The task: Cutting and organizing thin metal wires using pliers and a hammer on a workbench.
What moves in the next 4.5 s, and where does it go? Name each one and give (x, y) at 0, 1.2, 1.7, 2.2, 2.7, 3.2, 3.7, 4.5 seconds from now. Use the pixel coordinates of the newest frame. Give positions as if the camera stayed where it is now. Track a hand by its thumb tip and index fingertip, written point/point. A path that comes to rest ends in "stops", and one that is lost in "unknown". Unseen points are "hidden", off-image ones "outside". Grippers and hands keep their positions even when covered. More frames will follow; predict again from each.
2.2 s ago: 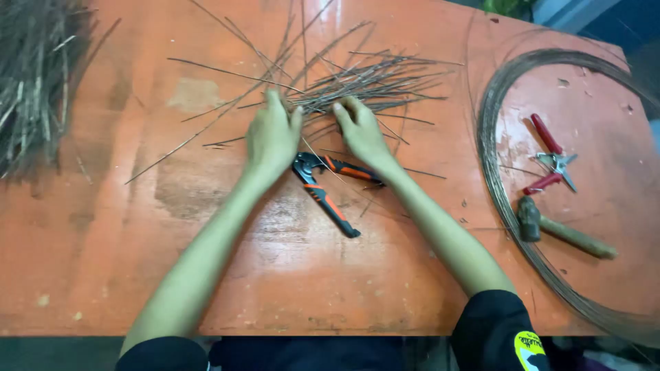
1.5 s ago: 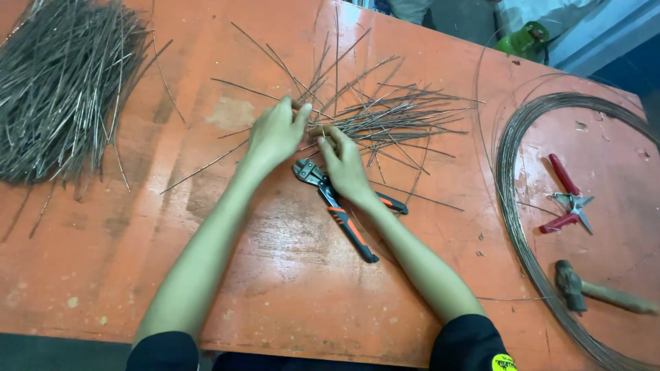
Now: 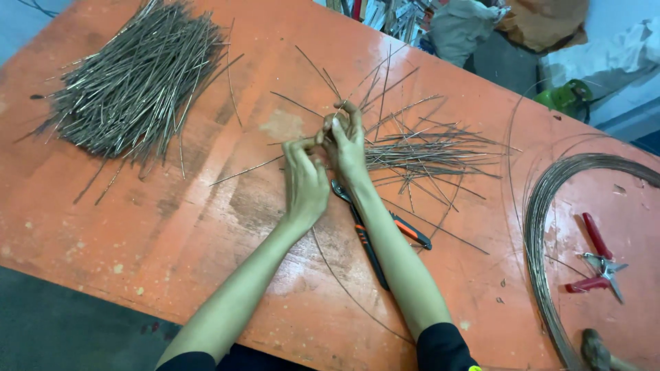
long thin wire strand: (315, 235) (252, 162) (283, 163) (289, 166) (301, 172) (302, 169) (303, 129) (319, 139)
left hand: (321, 157)/(312, 140) (281, 131)/(280, 125) (337, 86)/(330, 67) (332, 101)/(335, 80) (344, 114)/(350, 90) (347, 106)/(354, 85) (296, 137)/(308, 128) (375, 113)/(383, 102)
right hand: (332, 119)/(338, 103) (349, 66)/(350, 60) (353, 75)/(355, 76) (358, 61)/(366, 40) (380, 81)/(390, 77) (388, 43)/(407, 19) (413, 81)/(413, 71) (437, 67)/(439, 58)

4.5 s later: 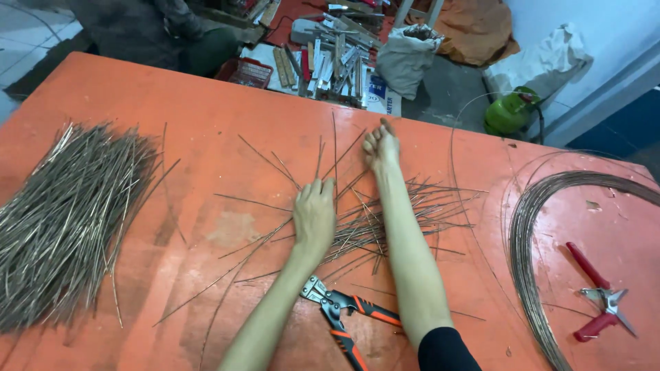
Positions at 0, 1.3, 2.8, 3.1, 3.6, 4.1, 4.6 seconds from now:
long thin wire strand: (276, 227) (312, 231) (126, 333) (113, 322) (93, 315) (9, 345) (118, 328)
left hand: (326, 195)/(332, 182) (353, 153)/(357, 150) (184, 276)/(182, 271) (177, 279)/(179, 269) (76, 325)/(81, 338) (152, 306)/(124, 284) outside
right hand: (382, 124)/(382, 116) (373, 96)/(381, 69) (248, 210)/(254, 206) (298, 178)/(303, 170) (311, 167)/(312, 173) (177, 265)/(167, 260) (318, 186)/(315, 188)

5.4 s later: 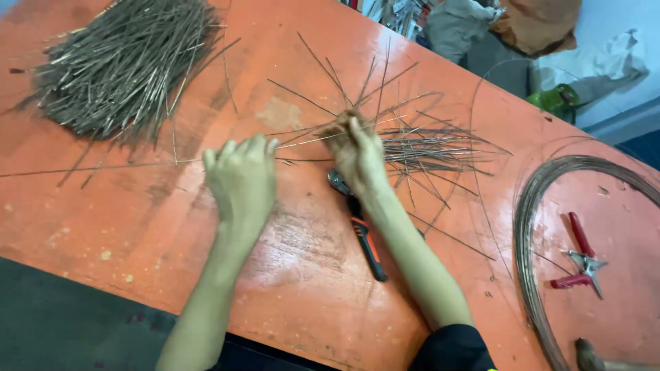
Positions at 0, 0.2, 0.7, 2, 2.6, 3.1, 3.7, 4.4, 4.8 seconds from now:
long thin wire strand: (278, 146) (290, 135) (305, 146) (385, 191) (442, 219) (537, 289) (505, 276) (471, 289) (470, 287)
hammer with wooden handle: (608, 365) (608, 365) (608, 365) (608, 365) (608, 365) (608, 365) outside (579, 254) (551, 222)
left hand: (280, 143)/(264, 150) (287, 131)/(270, 135) (297, 146)/(289, 147) (367, 185)/(363, 189) (428, 217)/(426, 216) (523, 289)/(522, 279) (503, 269)/(502, 260) (529, 323)/(541, 319) (531, 335)/(549, 339)
right hand: (352, 119)/(350, 111) (351, 124)/(349, 120) (366, 139)/(361, 132) (414, 196)/(433, 205) (453, 218)/(468, 227) (569, 293)/(570, 285) (604, 345)/(617, 347) (547, 276)/(561, 265) (513, 257)/(528, 249)

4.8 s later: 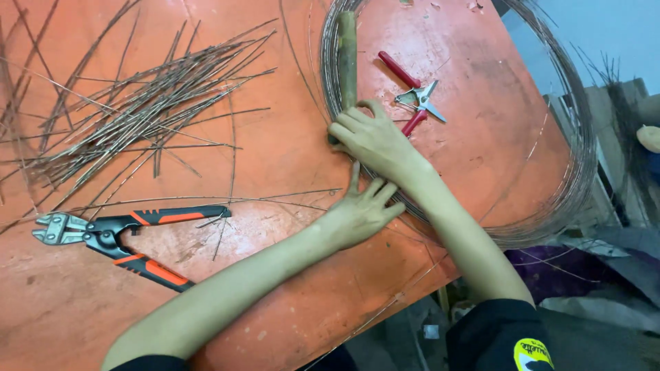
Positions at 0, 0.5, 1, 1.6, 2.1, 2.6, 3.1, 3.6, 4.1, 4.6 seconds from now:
long thin wire strand: (315, 208) (308, 210) (311, 206) (300, 193) (282, 168) (225, 113) (180, 87) (191, 139) (199, 163) (108, 120)
hammer with wooden handle: (349, 85) (344, 97) stops
left hand: (386, 213)/(402, 205) (371, 215)/(393, 203) (376, 204)/(380, 199) (357, 189)/(365, 177) (369, 166)/(370, 163) (370, 137)/(376, 156) (314, 133)/(321, 148) (280, 138)/(273, 142) (275, 153)/(284, 160) (189, 147)/(190, 148)
right hand: (332, 151)/(339, 133) (353, 152)/(341, 121) (343, 153)/(331, 132) (347, 153)/(341, 131) (374, 204)/(377, 196) (378, 159)/(379, 175) (366, 147)/(368, 165) (293, 147)/(303, 152) (303, 157)/(296, 153) (238, 165)/(221, 151)

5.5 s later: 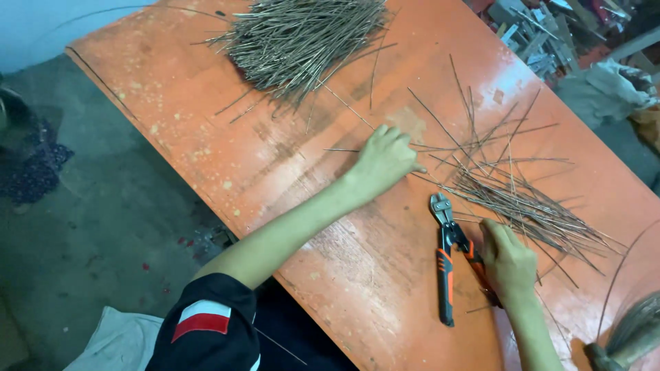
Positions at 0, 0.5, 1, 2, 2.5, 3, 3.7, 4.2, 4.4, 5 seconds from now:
long thin wire strand: (397, 151) (403, 163) (470, 204) (478, 237) (489, 232) (474, 231) (466, 245) (542, 307) (556, 306) (558, 314)
hammer with wooden handle: (625, 352) (625, 352) (625, 352) (625, 352) (625, 352) (625, 352) (625, 352) (625, 352) (625, 352) (640, 343)
left hand: (422, 171)/(408, 157) (404, 158)/(388, 150) (461, 198)/(454, 192) (453, 216)/(459, 217) (448, 199)/(454, 201) (452, 202)/(447, 195) (433, 224)/(429, 216) (523, 308)/(504, 297) (528, 310)/(548, 297) (509, 311)/(563, 311)
right hand: (483, 230)/(481, 223) (478, 218)/(482, 217) (493, 227)/(496, 234) (516, 286)/(515, 268) (531, 281)/(534, 283) (503, 280)/(504, 270) (514, 291)/(507, 277) (552, 317)/(550, 313) (572, 319)/(567, 323) (610, 338)/(613, 339)

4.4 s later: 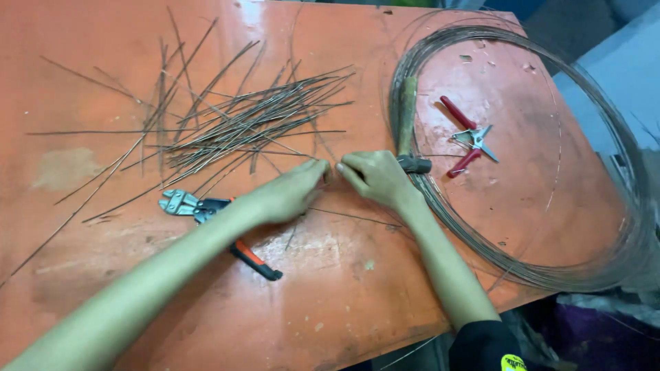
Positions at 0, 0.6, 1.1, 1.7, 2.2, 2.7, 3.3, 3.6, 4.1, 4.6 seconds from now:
long thin wire strand: (330, 168) (343, 167) (350, 214) (342, 207) (347, 216) (348, 213) (333, 195) (311, 173) (280, 167) (219, 219)
hammer with wooden handle: (407, 128) (405, 123) (407, 114) (435, 119) (426, 132) (415, 146) (426, 147) (426, 153) stops
left hand: (319, 192)/(325, 165) (319, 201)/(342, 163) (347, 216)/(373, 170) (384, 202)/(405, 182) (396, 206)/(408, 187) (403, 208)/(410, 199) (379, 193)/(386, 181) (359, 163)/(362, 166) (335, 164)/(343, 162) (292, 213)/(295, 215)
right hand: (341, 168)/(346, 170) (384, 144)/(392, 139) (392, 142)/(393, 135) (410, 132)/(405, 127) (420, 145)/(409, 134) (397, 154)/(396, 137) (395, 146)/(396, 135) (374, 150)/(369, 139) (381, 142)/(382, 152) (334, 161)/(332, 170)

